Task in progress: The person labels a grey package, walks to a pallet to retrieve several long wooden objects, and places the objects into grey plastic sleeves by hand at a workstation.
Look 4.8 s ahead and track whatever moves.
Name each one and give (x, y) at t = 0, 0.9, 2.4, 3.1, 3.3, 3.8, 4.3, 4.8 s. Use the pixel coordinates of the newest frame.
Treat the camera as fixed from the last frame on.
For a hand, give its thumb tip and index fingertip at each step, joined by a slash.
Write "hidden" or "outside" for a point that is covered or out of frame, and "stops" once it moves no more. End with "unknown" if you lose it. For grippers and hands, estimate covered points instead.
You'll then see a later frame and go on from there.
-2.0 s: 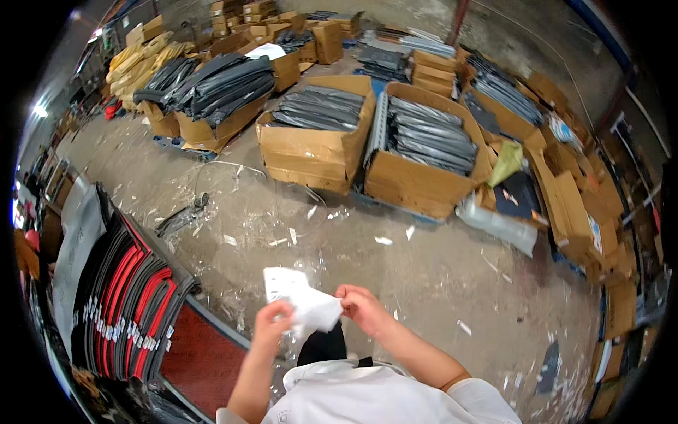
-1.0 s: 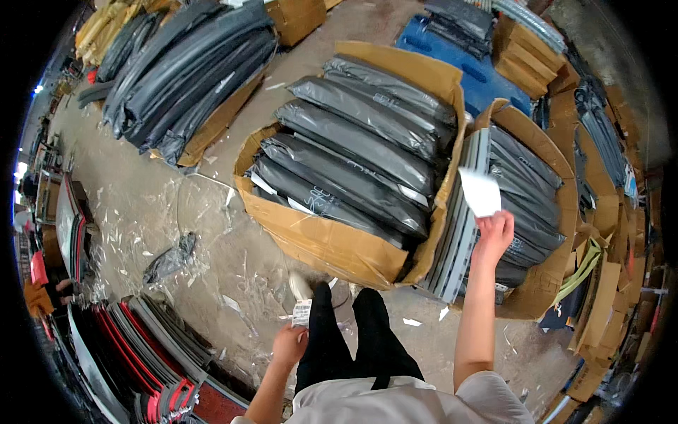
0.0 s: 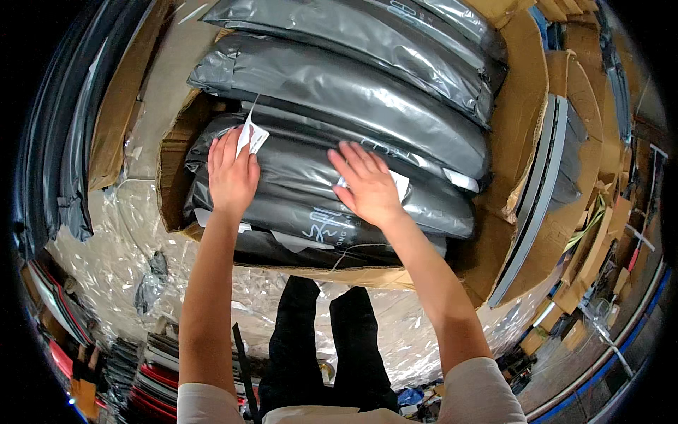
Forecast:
white shipping label with blue logo: (394, 185) (334, 243) (400, 185) stops
white shipping label with orange logo: (251, 134) (181, 133) (307, 250) (390, 291) (398, 318) (410, 324) (408, 321) (393, 330)
long grey plastic package: (323, 175) (326, 228) (410, 199) stops
long grey plastic package: (344, 103) (344, 103) (331, 198) (348, 197) stops
left hand: (250, 156)/(251, 128) (196, 152)/(188, 134) (319, 293)/(297, 243) (376, 306)/(377, 295) (382, 305)/(387, 291) (386, 312)/(389, 304) (383, 308)/(385, 300) (356, 304)/(357, 308)
right hand: (338, 186)/(337, 154) (422, 203)/(441, 147) (395, 348)/(398, 341) (408, 278)/(407, 264) (404, 293)/(404, 286) (403, 298)/(407, 289) (399, 297)/(405, 288) (432, 342)/(434, 340)

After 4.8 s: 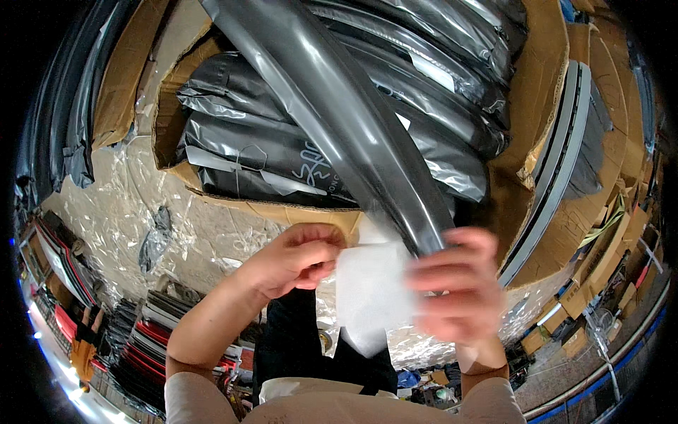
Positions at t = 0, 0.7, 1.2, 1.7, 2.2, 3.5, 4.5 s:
white shipping label with orange logo: (375, 286) (371, 150) (371, 151) (443, 371) outside hidden hidden
long grey plastic package: (334, 111) (332, 117) (354, 139) (486, 355) outside outside hidden
left hand: (339, 251)/(339, 256) (304, 245)/(306, 232) (323, 185)/(317, 155) (425, 299)/(429, 299) outside outside outside
right hand: (421, 308)/(423, 305) (398, 259)/(385, 229) (420, 277)/(449, 207) outside/(460, 407) outside outside (415, 354)/(414, 354)

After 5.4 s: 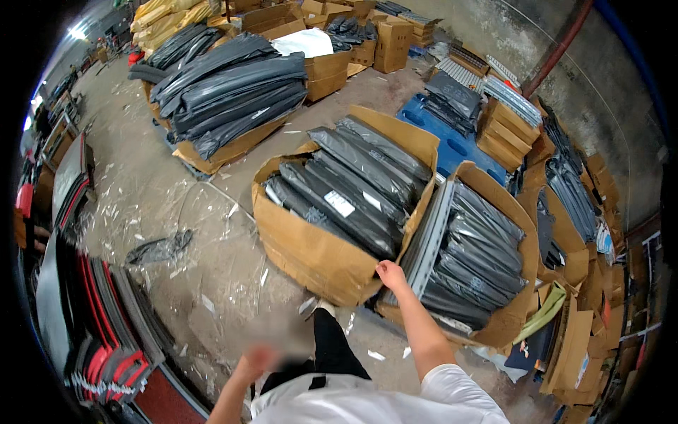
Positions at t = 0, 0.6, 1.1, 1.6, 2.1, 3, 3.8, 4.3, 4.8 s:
white shipping label with blue logo: (339, 204) (335, 202) (255, 187) (151, 167) (108, 140) (109, 86) (100, 84) (64, 106) (48, 129)
long grey plastic package: (333, 201) (331, 207) (263, 217) (156, 174) (111, 123) (112, 86) (102, 84) (65, 105) (50, 128)
left hand: (272, 355)/(275, 353) (275, 352)/(275, 348) (244, 258)/(254, 257) (123, 261)/(138, 251) (84, 210)/(94, 212) (88, 124)/(90, 127) (82, 112)/(83, 115) (60, 118)/(61, 122) (74, 128)/(75, 129)
right hand: (376, 268)/(380, 267) (388, 261)/(396, 261) (299, 202)/(296, 209) (161, 153)/(151, 160) (101, 112)/(96, 123) (111, 74)/(107, 79) (102, 74)/(99, 78) (65, 90)/(64, 94) (71, 114)/(72, 117)

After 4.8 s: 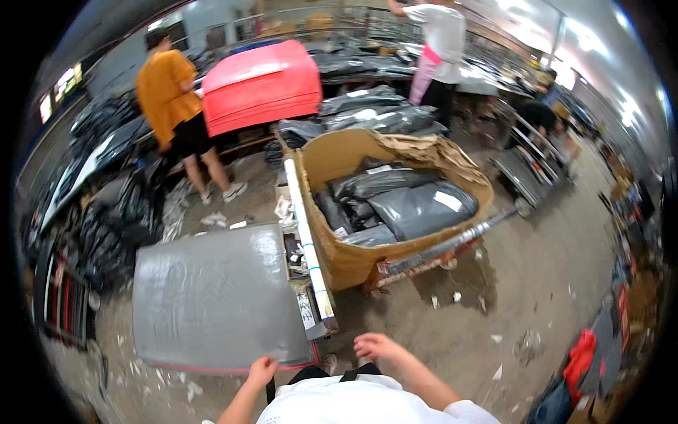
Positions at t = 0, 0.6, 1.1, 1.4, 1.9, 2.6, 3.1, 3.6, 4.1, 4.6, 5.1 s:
left hand: (276, 362)/(276, 361) outside outside unknown
right hand: (358, 342)/(354, 341) (264, 393)/(267, 392) (220, 364)/(223, 359) (164, 384)/(165, 382) (126, 380)/(128, 379) (77, 373)/(78, 372) (86, 364)/(88, 363) unknown

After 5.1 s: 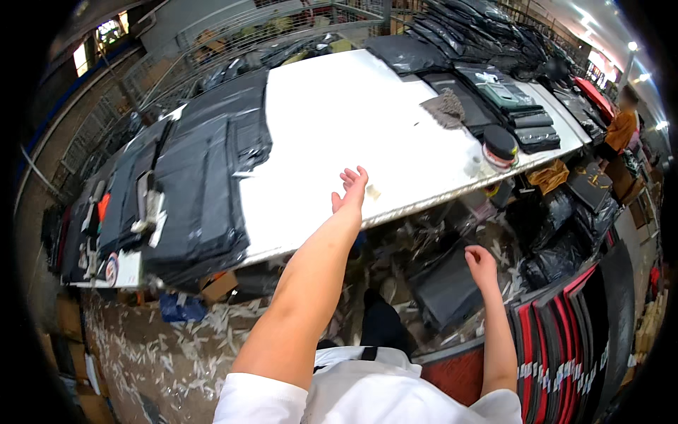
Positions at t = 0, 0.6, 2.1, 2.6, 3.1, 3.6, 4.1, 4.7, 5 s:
stack of shipping labels with metal clip: (485, 77) (485, 77) (419, 54) (368, 79) (326, 105) (400, 107) (490, 109) (490, 109) hidden
white shipping label with blue logo: hidden hidden (407, 72) (347, 98) (337, 151) (362, 164) (360, 131) (248, 272) (216, 401)
left hand: (333, 194)/(342, 183) (423, 159)/(426, 146) (412, 106)/(405, 101) (339, 97)/(327, 90) (347, 168)/(330, 132) (346, 169)/(340, 159) (362, 127)/(356, 126) (295, 316)/(288, 312) outside
right hand: (462, 247)/(462, 242) (488, 111)/(486, 105) (430, 79)/(429, 72) (393, 94)/(386, 92) (356, 123)/(352, 112) (416, 116)/(416, 123) (447, 105)/(448, 99) (290, 292)/(266, 279) (266, 413)/(236, 406)

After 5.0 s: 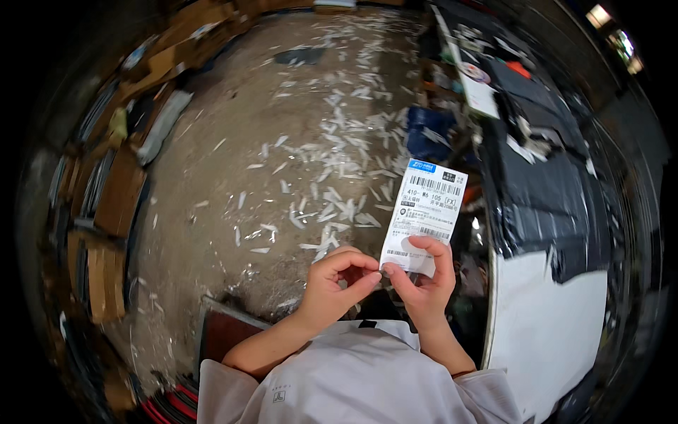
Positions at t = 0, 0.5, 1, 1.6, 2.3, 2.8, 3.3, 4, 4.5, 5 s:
white shipping label with blue logo: (423, 217) (241, 106) (130, 190) (101, 188) (113, 170) (119, 177) (116, 161) (116, 196) (107, 191) (78, 229)
long grey plastic package: hidden hidden hidden (78, 168) (101, 181) (94, 177) (116, 192) (101, 186) (87, 185) (55, 231)
left hand: (377, 278)/(377, 267) (229, 155)/(227, 151) (143, 191)/(141, 192) (104, 195)/(106, 195) (109, 211)/(110, 216) (98, 212)/(100, 216) (115, 225)/(117, 220) (111, 216)/(116, 213) (109, 216)/(113, 212) (100, 246)/(104, 243)
right hand: (391, 266)/(414, 242) (241, 146)/(241, 124) (148, 188)/(143, 189) (105, 183)/(103, 182) (112, 171)/(114, 167) (118, 174)/(121, 170) (113, 162)/(119, 162) (99, 199)/(101, 197) (100, 181)/(103, 191) (62, 222)/(68, 234)

